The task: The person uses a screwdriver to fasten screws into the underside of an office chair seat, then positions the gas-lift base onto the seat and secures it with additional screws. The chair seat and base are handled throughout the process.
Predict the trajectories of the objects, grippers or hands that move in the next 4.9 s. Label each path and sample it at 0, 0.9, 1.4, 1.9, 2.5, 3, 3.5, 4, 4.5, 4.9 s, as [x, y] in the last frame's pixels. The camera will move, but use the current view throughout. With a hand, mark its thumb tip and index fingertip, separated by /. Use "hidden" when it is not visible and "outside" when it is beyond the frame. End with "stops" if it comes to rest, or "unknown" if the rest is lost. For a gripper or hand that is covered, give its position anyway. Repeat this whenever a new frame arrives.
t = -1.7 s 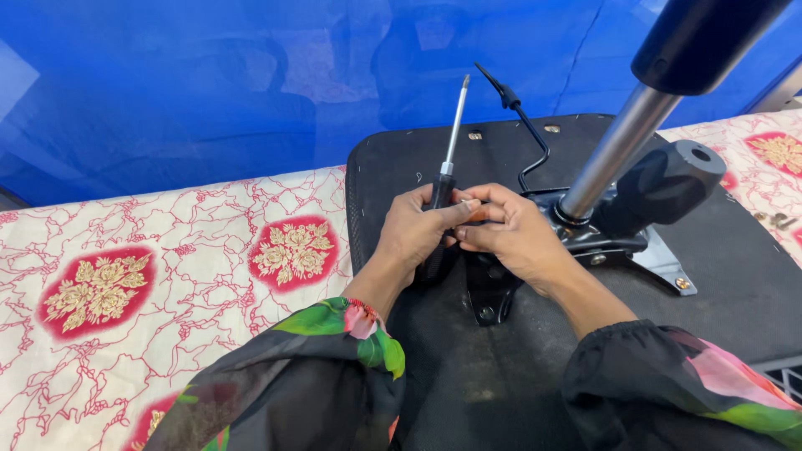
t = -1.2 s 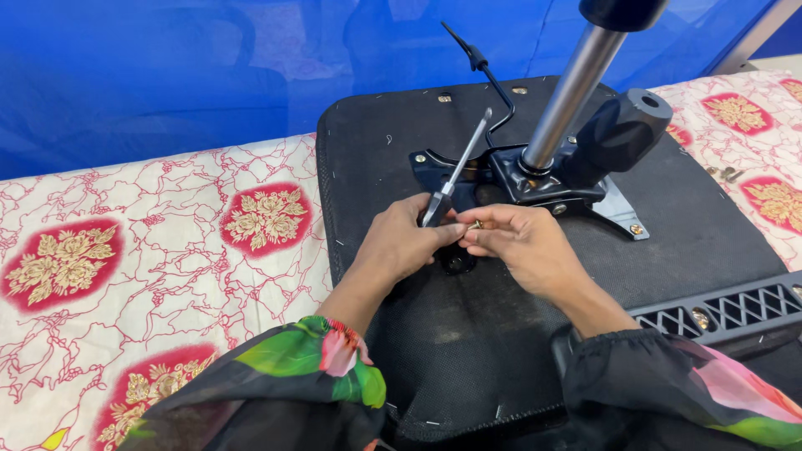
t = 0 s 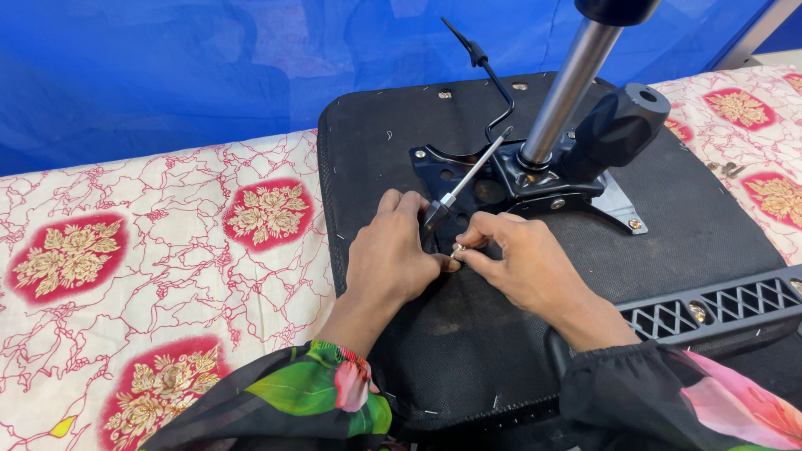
black-handled screwdriver: [436, 213] [409, 214] [426, 212] [418, 214] [414, 213] [543, 204] [572, 176] [571, 178] [571, 178] [557, 179]
left hand: [456, 268]/[421, 210] [428, 271]/[396, 225] [451, 274]/[405, 216] [445, 271]/[398, 220] [442, 266]/[404, 223] [448, 246]/[446, 224] [468, 264]/[451, 251] stops
right hand: [462, 254]/[468, 243] [464, 266]/[456, 253] [462, 262]/[455, 251] [454, 255]/[452, 241] [463, 258]/[465, 201] [484, 195]/[499, 181] [538, 167]/[528, 175] [528, 174]/[531, 171] [525, 177]/[529, 178] [486, 188]/[508, 184]

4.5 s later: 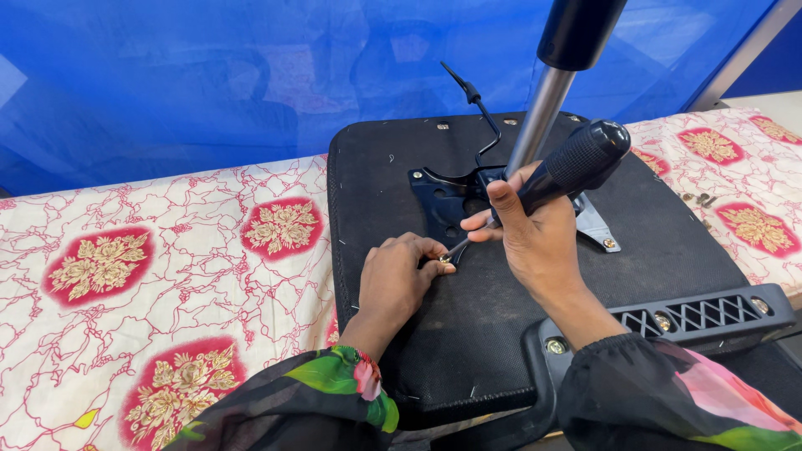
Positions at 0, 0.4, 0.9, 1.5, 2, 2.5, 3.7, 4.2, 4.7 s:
black-handled screwdriver: [536, 190] [525, 191] [499, 186] [492, 173] [504, 179] [514, 174] [487, 161] stops
left hand: [450, 265]/[443, 256] [451, 267]/[443, 258] [458, 266]/[445, 263] [455, 269]/[443, 255] [453, 274]/[428, 231] [461, 279]/[414, 200] [416, 187]/[412, 190] [413, 184]/[413, 186] [414, 182]/[414, 178]
right hand: [497, 188]/[504, 192] [466, 199]/[486, 196] [471, 190]/[491, 142] [468, 161]/[508, 121] [498, 141]/[552, 145] [508, 122]/[552, 123] [468, 120]/[504, 92] [467, 118]/[506, 92] [470, 123]/[513, 89]

